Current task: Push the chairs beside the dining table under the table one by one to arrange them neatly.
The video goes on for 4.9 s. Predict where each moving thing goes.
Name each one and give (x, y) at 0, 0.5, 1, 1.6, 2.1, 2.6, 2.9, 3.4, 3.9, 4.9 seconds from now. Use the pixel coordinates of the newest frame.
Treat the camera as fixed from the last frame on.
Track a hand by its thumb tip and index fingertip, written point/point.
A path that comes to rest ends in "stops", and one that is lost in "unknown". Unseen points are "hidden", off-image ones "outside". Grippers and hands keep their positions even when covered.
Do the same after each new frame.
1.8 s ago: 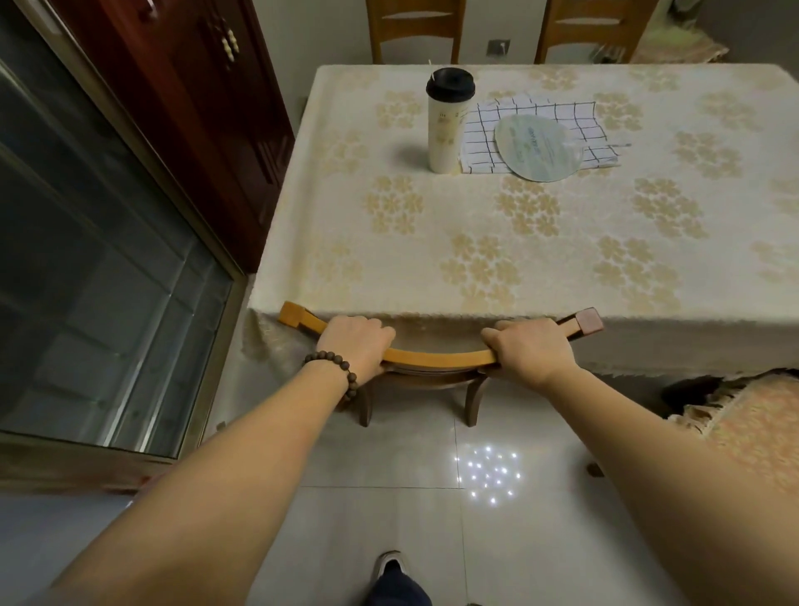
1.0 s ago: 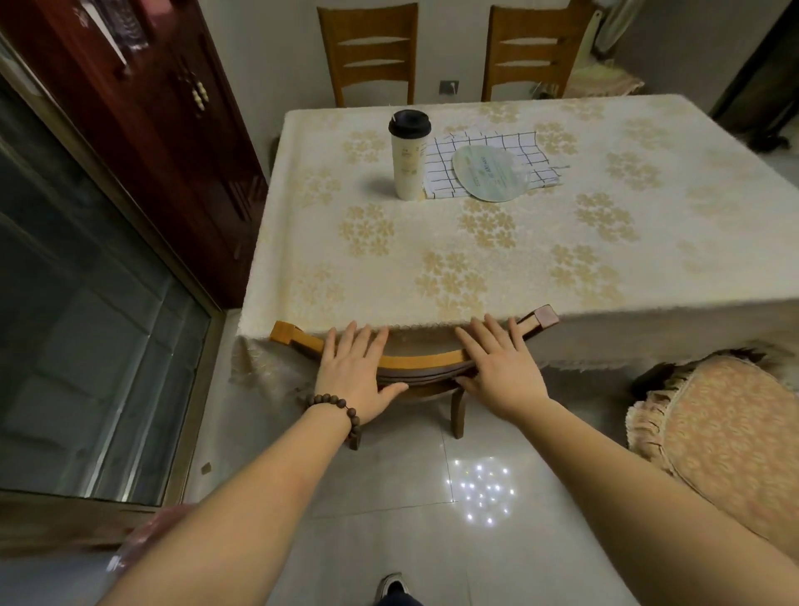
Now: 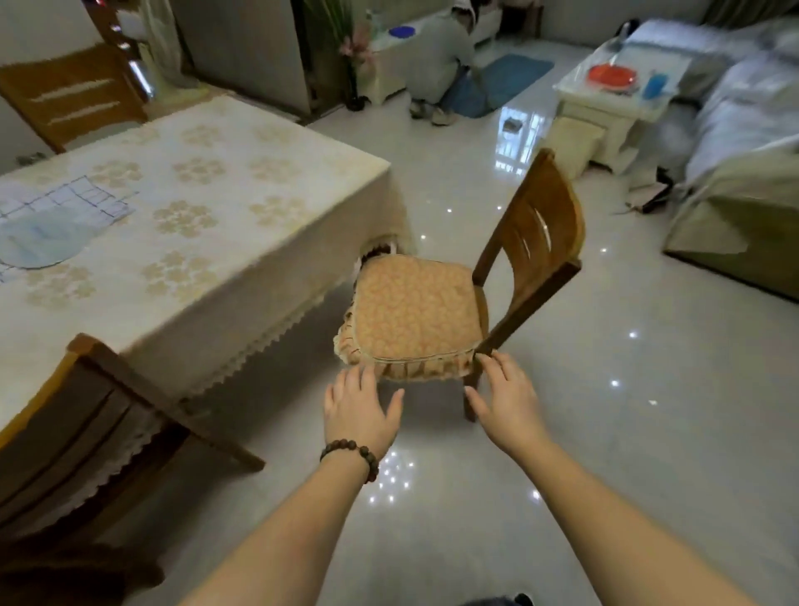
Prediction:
wooden chair with cushion: (456, 306) (456, 306) (456, 306) (456, 293) (456, 300) (448, 305) (427, 307) (379, 321) (351, 320) (320, 289)
left hand: (400, 386)/(372, 359) (626, 282)/(584, 260) (614, 222)/(572, 199) (574, 235)/(550, 222) (569, 238)/(558, 243) (553, 245)/(541, 252) (517, 253)/(506, 260) (418, 282)/(401, 287) (351, 279)/(331, 283) (301, 245)/(284, 246)
right hand: (467, 384)/(480, 351) (677, 311)/(681, 287) (628, 203)/(623, 179) (573, 207)/(545, 188) (564, 203)/(554, 199) (549, 208)/(540, 203) (521, 210)/(514, 206) (445, 239)/(442, 230) (389, 244)/(385, 235) (339, 213)/(337, 204)

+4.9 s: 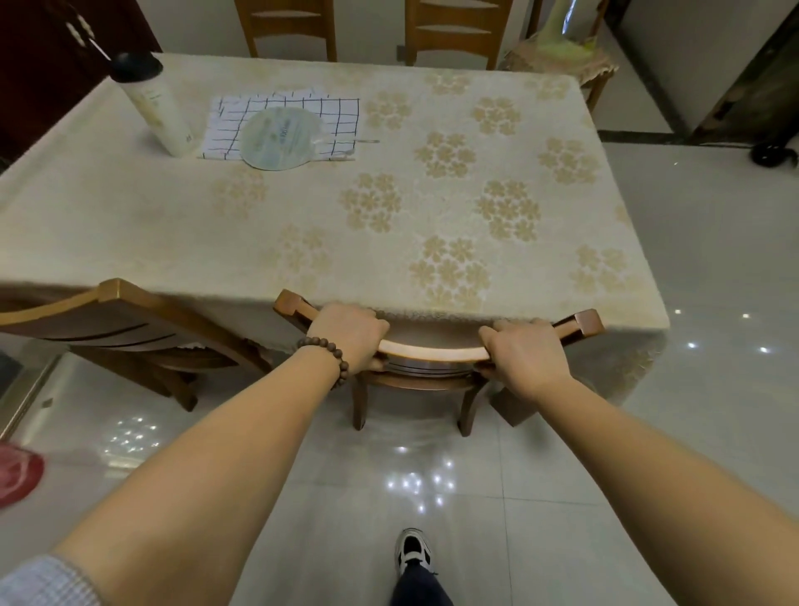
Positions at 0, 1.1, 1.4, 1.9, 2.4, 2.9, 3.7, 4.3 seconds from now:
left hand: (390, 351)/(372, 334) (625, 543)/(578, 460) outside/(773, 420) outside outside/(783, 166) (759, 95)/(728, 79) (677, 2)/outside outside
right hand: (475, 356)/(488, 342) (691, 557)/(733, 498) outside outside outside outside (702, 3)/outside outside

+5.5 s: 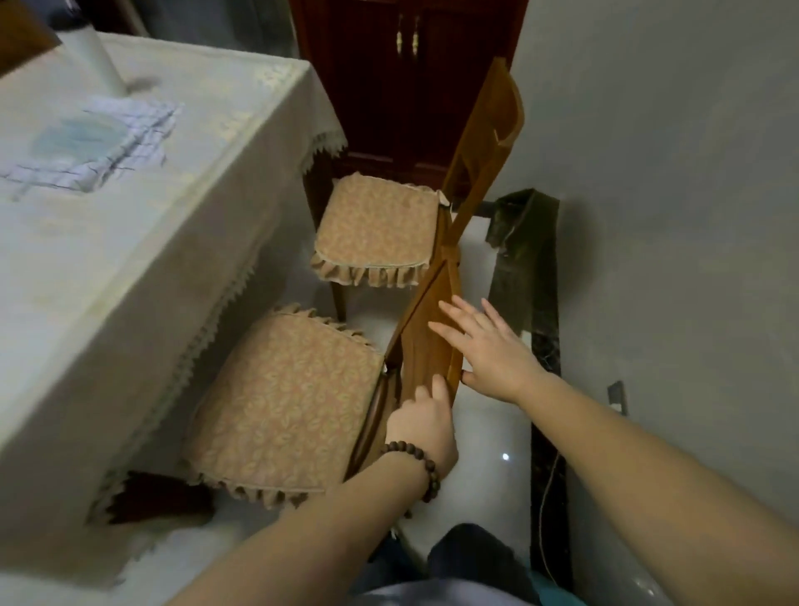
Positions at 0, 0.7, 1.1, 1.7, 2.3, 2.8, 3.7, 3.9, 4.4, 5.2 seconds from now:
wooden chair with cushion: (350, 406) (355, 398) (368, 391) (345, 378) (282, 368) (221, 362) (152, 347) (152, 347) (346, 178) (346, 178)
left hand: (443, 425)/(435, 366) (431, 415)/(402, 384) (439, 406)/(407, 429) (407, 375)/(384, 402) (302, 364)/(265, 396) (207, 366)/(164, 388) (124, 345)/(67, 352) (125, 350)/(55, 341) (152, 313)/(84, 311) (424, 157)/(396, 152)
right hand: (455, 371)/(431, 320) (451, 364)/(443, 347) (453, 347)/(441, 339) (425, 322)/(416, 304) (339, 321)/(330, 298) (244, 319)/(238, 305) (152, 306)/(134, 292) (156, 308)/(122, 288) (200, 281)/(158, 240) (447, 142)/(435, 122)

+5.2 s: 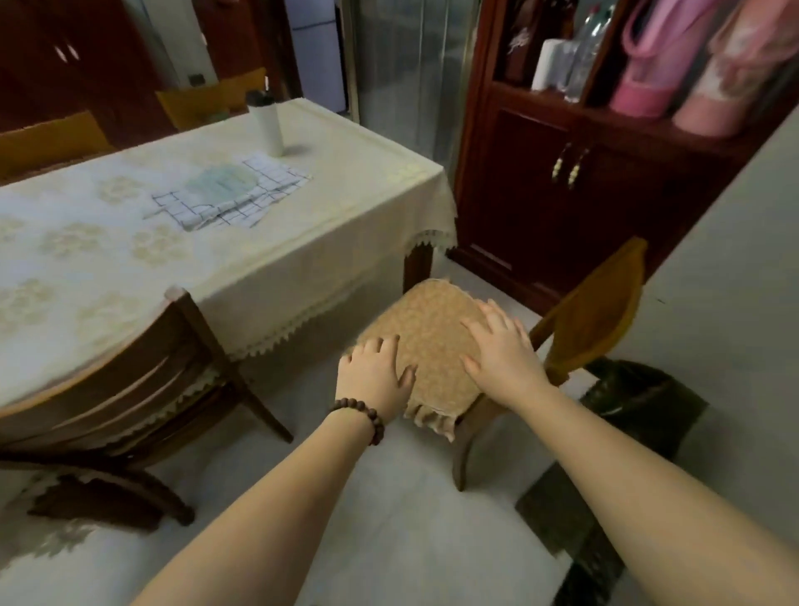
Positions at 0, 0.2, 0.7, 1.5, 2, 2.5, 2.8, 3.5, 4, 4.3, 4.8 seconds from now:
wooden chair with cushion: (481, 356) (481, 356) (481, 356) (551, 313) (559, 314) (548, 301) (530, 287) (467, 271) (445, 279) (446, 253) (434, 230)
left hand: (415, 358)/(395, 331) (536, 356)/(510, 330) (652, 356)/(609, 301) (587, 344)/(583, 321) (592, 344)/(583, 354) (567, 320)/(568, 334) (550, 300)/(537, 312) (434, 296)/(416, 299) (433, 291)/(419, 293) (440, 259)/(426, 262) (415, 238)/(401, 239)
right hand: (462, 348)/(464, 314) (581, 347)/(581, 315) (653, 338)/(659, 292) (621, 315)/(583, 294) (621, 311)/(606, 306) (598, 288)/(589, 280) (570, 271)/(561, 262) (479, 270)/(475, 263) (470, 259)/(463, 259) (467, 233)/(461, 230) (450, 221)/(446, 217)

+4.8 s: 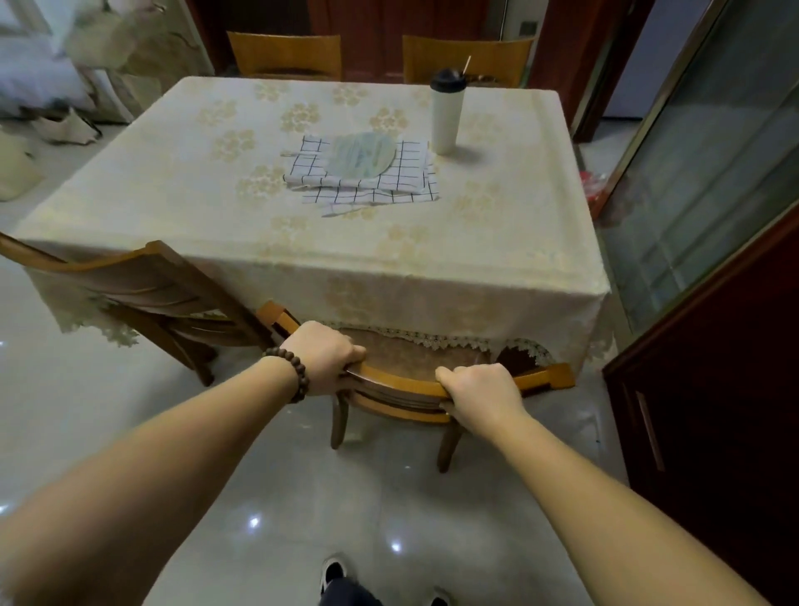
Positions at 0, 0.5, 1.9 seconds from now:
wooden chair with cushion: (399, 385) (373, 337) (377, 310)
left hand: (366, 373)/(355, 359) (343, 327)/(330, 315) (351, 297)/(324, 276)
right hand: (442, 391)/(444, 380) (404, 337)/(411, 326) (418, 315)/(444, 286)

